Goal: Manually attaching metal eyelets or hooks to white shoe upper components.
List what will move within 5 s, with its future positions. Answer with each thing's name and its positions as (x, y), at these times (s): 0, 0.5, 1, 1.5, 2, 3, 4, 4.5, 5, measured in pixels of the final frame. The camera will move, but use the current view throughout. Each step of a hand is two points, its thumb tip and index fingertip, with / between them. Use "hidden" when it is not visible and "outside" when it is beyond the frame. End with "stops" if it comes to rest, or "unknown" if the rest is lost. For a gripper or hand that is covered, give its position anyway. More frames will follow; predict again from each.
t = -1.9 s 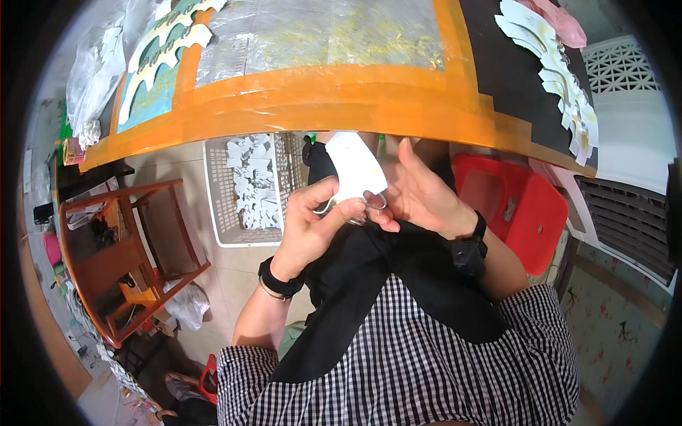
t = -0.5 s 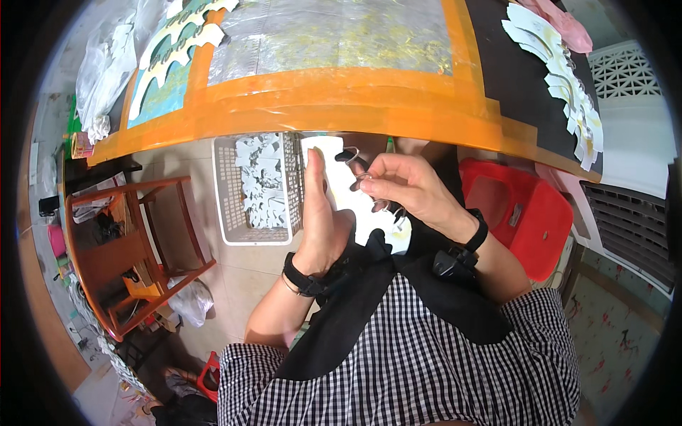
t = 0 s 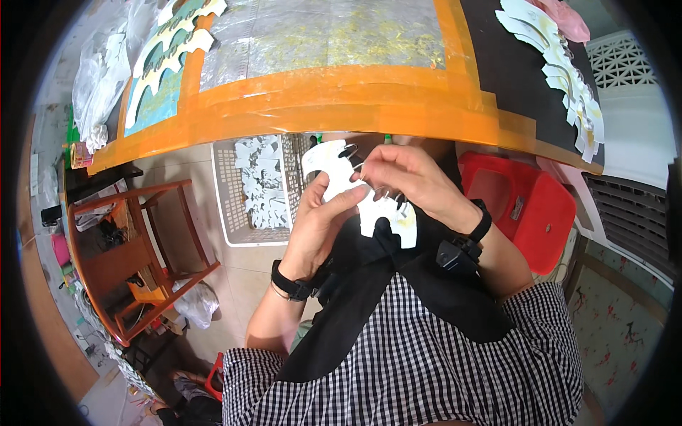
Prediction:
white shoe upper piece with metal rings: (357, 192) (353, 178) (345, 179) (349, 182) (359, 187) (346, 181) (566, 60) hidden hidden
left hand: (356, 188)/(355, 167) (356, 184)/(349, 163) (351, 181)/(341, 161) (361, 181)/(350, 167) (360, 194)/(356, 175) (391, 202)/(383, 194) outside outside (138, 140)/(133, 121)
right hand: (366, 168)/(367, 182) (376, 187)/(383, 191) (380, 193)/(389, 196) (374, 204)/(377, 201) (381, 182)/(393, 188) (376, 184)/(375, 181) (591, 81)/(583, 71) (596, 382)/(583, 399) (596, 118)/(584, 90)

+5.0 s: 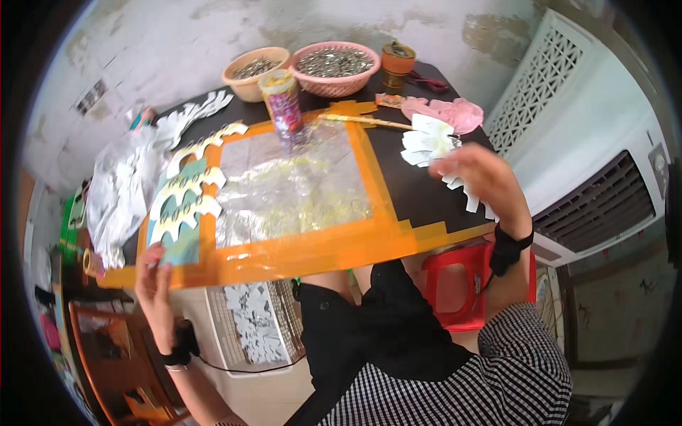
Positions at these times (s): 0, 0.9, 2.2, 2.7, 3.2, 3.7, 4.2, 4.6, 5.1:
white shoe upper piece with metal rings: (181, 218) (173, 222) (166, 192) (151, 152) (285, 200) (286, 212) (296, 214) (293, 210) (289, 213)
stack of white shoe upper pieces with rings: (437, 149) (443, 168) (441, 169) (442, 167) (441, 173) (448, 177) (451, 166) stops
left hand: (165, 270)/(159, 253) (152, 238)/(145, 233) (136, 176)/(130, 178) (93, 109)/(94, 100) (226, 179)/(225, 177) (230, 233)/(228, 233) (238, 232)/(236, 231) (248, 227)/(238, 209) (252, 236)/(246, 220)
right hand: (479, 195)/(469, 178) (455, 189)/(476, 155) (453, 191)/(476, 146) (454, 189)/(475, 148) (461, 187)/(471, 156) (464, 186)/(467, 151) (461, 165)/(468, 147) (368, 201)/(353, 179) (271, 210)/(275, 212)

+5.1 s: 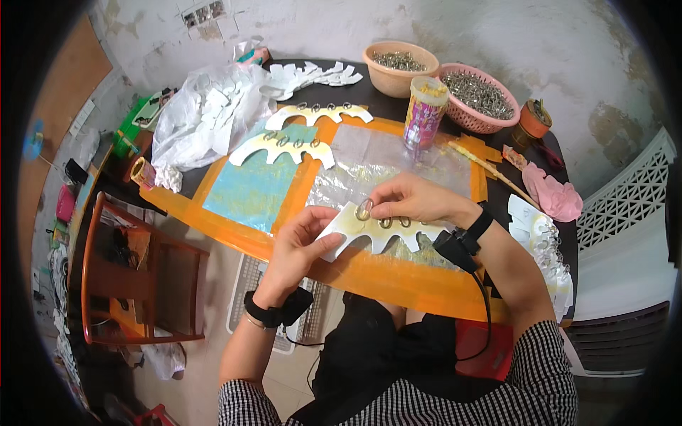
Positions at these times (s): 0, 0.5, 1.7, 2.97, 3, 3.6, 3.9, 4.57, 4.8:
white shoe upper piece with metal rings: (382, 228) (371, 247) (357, 258) (358, 276) (358, 276) (358, 280) (368, 274) (363, 275) (354, 282)
left hand: (340, 238)/(340, 218) (332, 258)/(333, 239) (339, 253)/(320, 229) (349, 273)/(350, 233) (349, 274)/(350, 236) (350, 276)/(353, 264) (350, 274)/(350, 267) (349, 273)/(345, 271) (349, 271)/(348, 266)
right hand: (370, 220)/(371, 223) (360, 235)/(362, 239) (361, 254)/(356, 243) (362, 265)/(362, 261) (361, 265)/(361, 261) (370, 276)/(365, 266) (370, 264)/(364, 257) (362, 266)/(363, 262) (367, 278)/(364, 272)

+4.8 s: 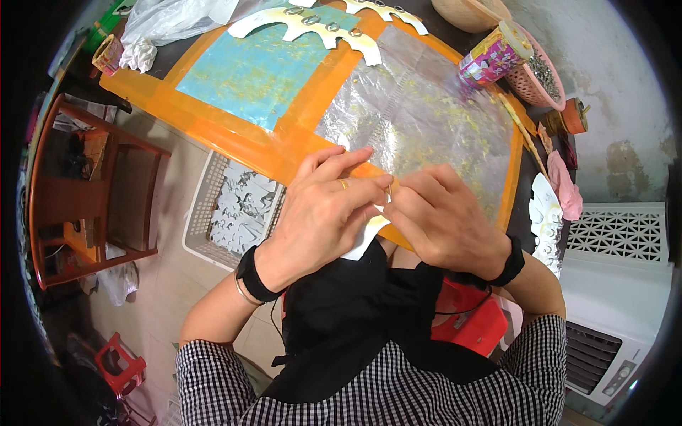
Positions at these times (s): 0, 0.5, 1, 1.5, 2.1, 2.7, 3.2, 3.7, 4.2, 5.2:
white shoe upper piece with metal rings: (378, 222) (398, 216) (389, 219) (385, 220) (389, 218) (382, 219) (381, 218) (367, 226) stops
left hand: (372, 205)/(373, 200) (363, 208)/(377, 203) (369, 204)/(369, 202) (366, 209)/(371, 204) (365, 210)/(371, 205) (358, 210)/(367, 201) (359, 212)/(363, 205) (356, 196)/(347, 192) (353, 200)/(345, 198) (352, 196)/(350, 191)
right hand: (396, 220)/(398, 212) (399, 196)/(396, 190) (402, 211)/(404, 204) (411, 221)/(411, 218) (411, 230)/(403, 212) (405, 229)/(409, 222) (397, 222)/(393, 209) (390, 232)/(391, 214) (392, 231)/(390, 213) (399, 231)/(399, 217)

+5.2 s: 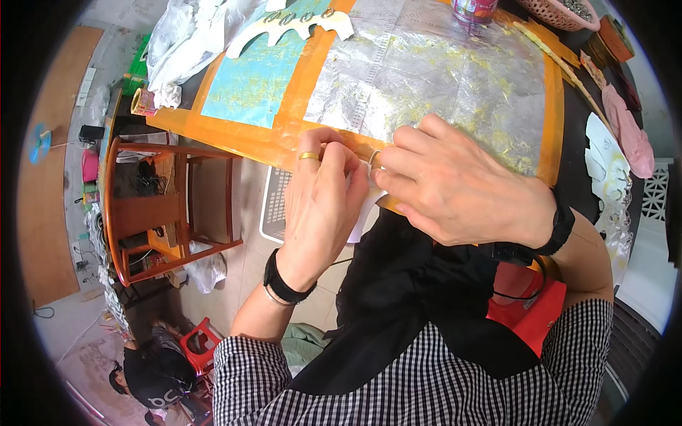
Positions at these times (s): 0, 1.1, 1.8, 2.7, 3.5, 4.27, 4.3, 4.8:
white shoe upper piece with metal rings: (372, 196) (391, 187) (398, 184) (382, 194) (376, 186) (398, 130) (403, 125) (415, 130)
left hand: (359, 170)/(350, 165) (347, 190)/(365, 172) (368, 191)/(370, 173) (366, 199)/(369, 183) (374, 197)/(363, 177) (356, 141)/(334, 100) (360, 149)/(338, 102) (417, 125)/(418, 109)
right hand: (407, 200)/(405, 186) (410, 171)/(401, 162) (397, 183)/(394, 172) (400, 198)/(405, 192) (414, 218)/(408, 201) (419, 148)/(426, 143) (422, 142)/(426, 139) (434, 126)/(447, 132)

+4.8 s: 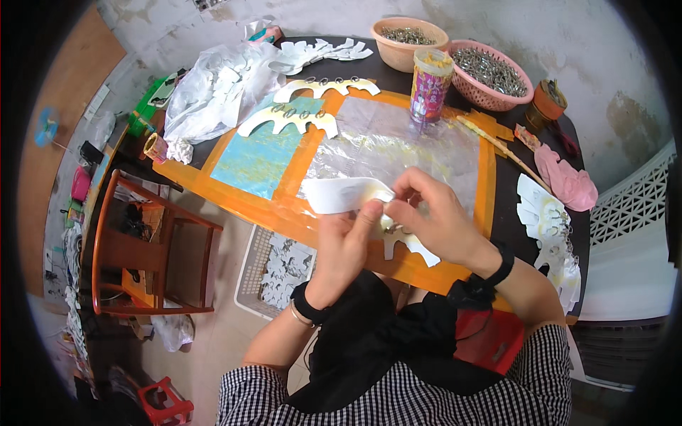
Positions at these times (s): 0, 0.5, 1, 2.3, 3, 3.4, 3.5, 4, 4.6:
white shoe upper piece with metal rings: (375, 204) (385, 213) (380, 218) (363, 234) (356, 235) (387, 211) (376, 205) (377, 195) (379, 197)
left hand: (377, 201)/(378, 191) (370, 214)/(388, 209) (369, 185)/(387, 189) (322, 201)/(335, 192) (300, 196)/(319, 184) (339, 175)/(360, 171) (344, 183)/(366, 179) (389, 217)/(378, 201) (389, 216)/(384, 202)
right hand: (386, 199)/(397, 204) (392, 186)/(397, 215) (396, 181)/(396, 206) (357, 211)/(362, 214) (359, 225)/(366, 211) (390, 199)/(385, 204) (392, 196)/(387, 202) (393, 194)/(393, 203) (394, 193)/(397, 206)

